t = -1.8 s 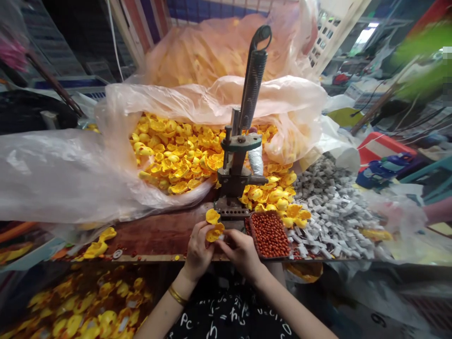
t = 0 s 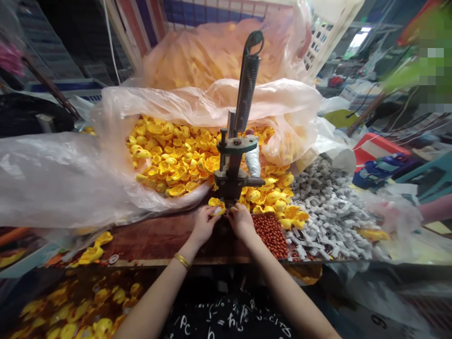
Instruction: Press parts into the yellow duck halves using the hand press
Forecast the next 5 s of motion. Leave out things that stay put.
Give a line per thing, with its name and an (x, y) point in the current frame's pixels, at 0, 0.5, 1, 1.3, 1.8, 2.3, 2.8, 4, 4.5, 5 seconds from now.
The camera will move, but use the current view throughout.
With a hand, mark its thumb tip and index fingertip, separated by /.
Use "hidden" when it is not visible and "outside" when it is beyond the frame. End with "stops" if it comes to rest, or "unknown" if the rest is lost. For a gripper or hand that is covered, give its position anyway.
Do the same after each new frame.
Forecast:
hand press lever with wrapped handle: (253, 158) (287, 151) (253, 161) stops
yellow duck shell: (217, 205) (229, 209) (142, 256) hidden hidden hidden hidden hidden hidden hidden
yellow duck shell: hidden hidden hidden (170, 191) (195, 213) (216, 225) (205, 222) (216, 208) (228, 210) (201, 215)
small white plastic insert: hidden hidden hidden hidden (267, 206) (240, 218) (211, 231) (214, 212) (224, 212) hidden
left hand: (223, 218)/(222, 210) (224, 216)/(228, 215) (161, 221)/(161, 227) (180, 196)/(178, 192) (195, 222)/(195, 218) (213, 236)/(214, 227) (210, 233)/(214, 223) (220, 216)/(221, 214) (226, 214)/(227, 216) (201, 221)/(200, 221)
right hand: (232, 217)/(232, 222) (273, 140)/(267, 139) (288, 183)/(288, 186) (294, 202)/(291, 203) (268, 208)/(267, 207) (221, 239)/(216, 240) (257, 228)/(253, 230) (228, 218)/(230, 222) unknown

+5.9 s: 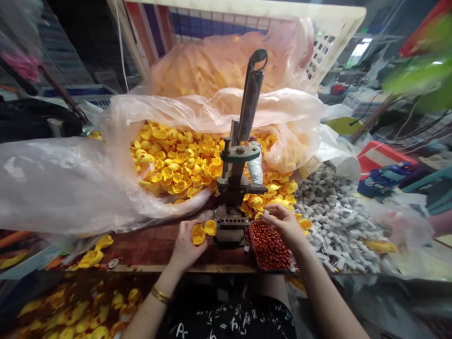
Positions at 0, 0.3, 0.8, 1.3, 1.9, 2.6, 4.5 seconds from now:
yellow duck shell: (203, 232) (215, 235) (218, 235) (214, 234) (218, 230) (220, 233) hidden
small white plastic insert: (266, 214) (239, 232) (221, 251) (218, 245) hidden hidden hidden
left hand: (206, 237)/(203, 225) (219, 246)/(213, 230) (216, 252)/(216, 232) (217, 248)/(221, 235) (215, 234)/(215, 231) (217, 236)/(218, 233) (178, 196)/(174, 189)
right hand: (264, 215)/(266, 210) (240, 235)/(239, 226) (224, 254)/(222, 251) (242, 240)/(235, 239) (232, 243)/(231, 244) (222, 242)/(223, 241) (301, 190)/(304, 196)

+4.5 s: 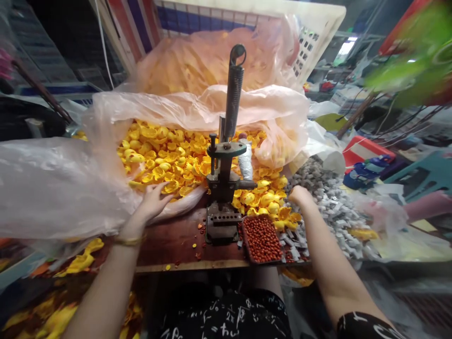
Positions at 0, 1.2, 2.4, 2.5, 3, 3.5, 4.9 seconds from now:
yellow duck shell: (167, 187) (213, 230) (206, 227) (207, 226) (212, 227) (211, 207) (212, 213)
left hand: (169, 197)/(165, 189) (209, 244)/(211, 226) (203, 230)/(203, 226) (204, 230)/(205, 226) (208, 228)/(211, 226) (217, 217)/(216, 212) (212, 212)/(214, 213)
right hand: (290, 185)/(293, 191) (219, 242)/(215, 242) (257, 225)/(252, 227) (249, 226)/(243, 226) (220, 234)/(215, 235) (232, 214)/(231, 217) (258, 160)/(255, 156)

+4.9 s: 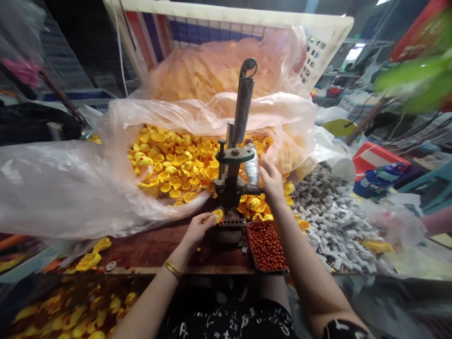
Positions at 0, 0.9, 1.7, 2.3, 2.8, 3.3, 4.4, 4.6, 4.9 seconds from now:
yellow duck shell: (217, 216) (205, 289) (205, 283) hidden hidden hidden hidden hidden hidden
yellow duck shell: hidden hidden hidden hidden (159, 204) (208, 241) (219, 239) (217, 236) (204, 231)
small white plastic insert: hidden hidden hidden hidden hidden (240, 232) hidden hidden (206, 239)
left hand: (218, 215)/(219, 215) (202, 284)/(205, 287) (203, 279)/(205, 287) (183, 188)/(175, 180) (169, 215)/(170, 210) (207, 247)/(204, 240) (212, 256)/(220, 243) (208, 253)/(221, 240) (208, 244)/(207, 236)
right hand: (264, 164)/(262, 160) (211, 290)/(206, 284) (213, 283)/(208, 280) (257, 235)/(249, 226) (296, 196)/(303, 200) (242, 230)/(242, 228) (222, 254)/(220, 257) (220, 258)/(212, 253) (266, 239)/(263, 244)

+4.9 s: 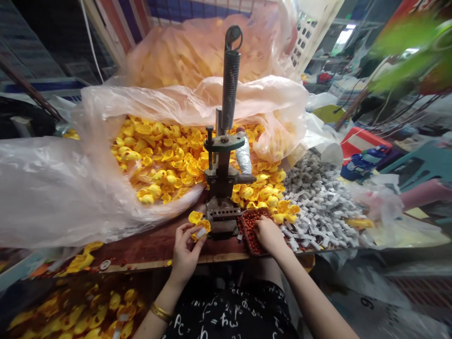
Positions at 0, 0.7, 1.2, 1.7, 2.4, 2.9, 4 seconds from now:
yellow duck shell: (199, 224) (213, 223) (213, 204) (221, 207) hidden hidden hidden
small white plastic insert: (201, 232) (208, 218) (212, 209) (217, 208) hidden hidden hidden
small white plastic insert: hidden hidden hidden hidden (306, 178) (290, 194) (223, 240)
left hand: (203, 236)/(202, 229) (207, 226)/(209, 226) (216, 211)/(214, 207) (220, 211)/(222, 209) (152, 217)/(152, 222) unknown
right hand: (260, 227)/(257, 232) (221, 233)/(213, 231) (227, 213)/(228, 216) unknown

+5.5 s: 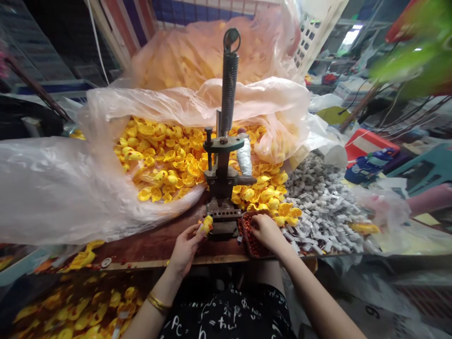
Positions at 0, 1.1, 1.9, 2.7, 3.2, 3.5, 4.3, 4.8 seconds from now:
yellow duck shell: (208, 224) (217, 204) (170, 231) hidden hidden hidden hidden hidden
small white plastic insert: hidden hidden hidden (249, 212) (211, 253) (210, 250) (205, 243) (208, 237)
left hand: (207, 230)/(204, 224) (219, 212)/(220, 206) (170, 219)/(170, 223) (191, 227)/(198, 225) (206, 238)/(212, 233) (205, 237)/(211, 233) (208, 234)/(210, 230) (211, 245)/(212, 233)
right hand: (252, 227)/(249, 229) (245, 182)/(245, 185) (288, 163)/(284, 164) (255, 212)/(253, 203) (215, 251)/(209, 252) (216, 252)/(209, 255) (212, 244)/(205, 243) (227, 238)/(217, 227)

